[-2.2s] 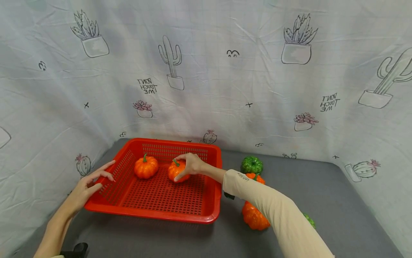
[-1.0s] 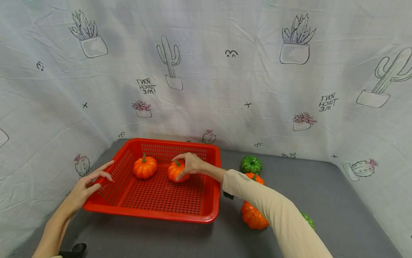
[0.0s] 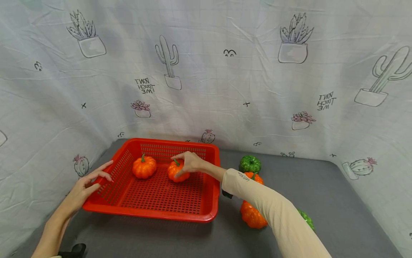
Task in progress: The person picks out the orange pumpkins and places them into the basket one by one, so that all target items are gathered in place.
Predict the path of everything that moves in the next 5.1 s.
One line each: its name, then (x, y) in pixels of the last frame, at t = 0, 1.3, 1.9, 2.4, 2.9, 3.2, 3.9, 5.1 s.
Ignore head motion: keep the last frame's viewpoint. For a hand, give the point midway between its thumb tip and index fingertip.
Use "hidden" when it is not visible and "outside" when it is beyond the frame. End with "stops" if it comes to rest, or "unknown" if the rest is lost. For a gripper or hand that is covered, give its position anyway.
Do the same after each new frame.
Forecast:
right hand: (170, 169) (227, 164) (255, 208) (265, 217) (273, 213) (270, 206) (258, 207) (246, 217)

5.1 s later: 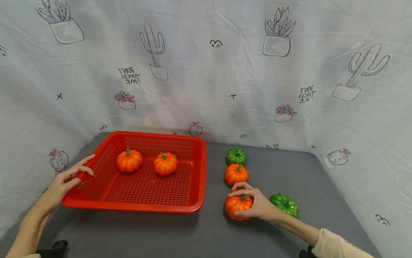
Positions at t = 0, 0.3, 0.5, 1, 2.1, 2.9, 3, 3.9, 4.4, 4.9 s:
large orange pumpkin: (239, 206) (240, 206) (242, 204) (244, 196) (209, 172) (161, 185) (158, 185) (149, 180) (144, 182) (137, 188)
right hand: (231, 206) (232, 205) (233, 203) (234, 191) (198, 165) (150, 178) (146, 179) (136, 173) (129, 178) (123, 183)

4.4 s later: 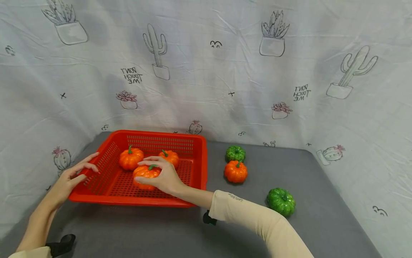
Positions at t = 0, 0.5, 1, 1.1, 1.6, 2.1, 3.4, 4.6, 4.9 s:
large orange pumpkin: (147, 177) (141, 183) (137, 181) (136, 181) (133, 182) (129, 184) (142, 182) (129, 166) (124, 171)
right hand: (133, 173) (126, 179) (125, 179) (125, 180) (122, 179) (119, 182) (133, 179) (121, 164) (116, 170)

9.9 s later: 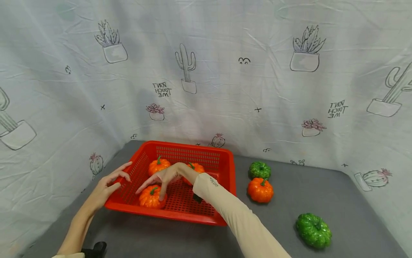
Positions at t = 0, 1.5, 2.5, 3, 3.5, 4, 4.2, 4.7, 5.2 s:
right hand: (146, 197) (182, 163) (230, 171) (260, 178) (276, 176) (273, 176) (271, 178) (274, 176) (269, 175)

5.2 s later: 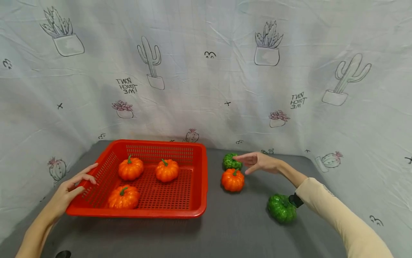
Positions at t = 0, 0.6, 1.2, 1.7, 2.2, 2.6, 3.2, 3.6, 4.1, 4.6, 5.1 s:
orange pumpkin: (232, 181) (232, 181) (234, 179) (238, 177) (240, 171) (241, 168) (243, 166) (238, 169) (211, 175) (183, 180) (167, 180)
right hand: (240, 167) (231, 172) (229, 180) (230, 178) (231, 173) (231, 168) (233, 163) (227, 165) (200, 170) (171, 177) (155, 177)

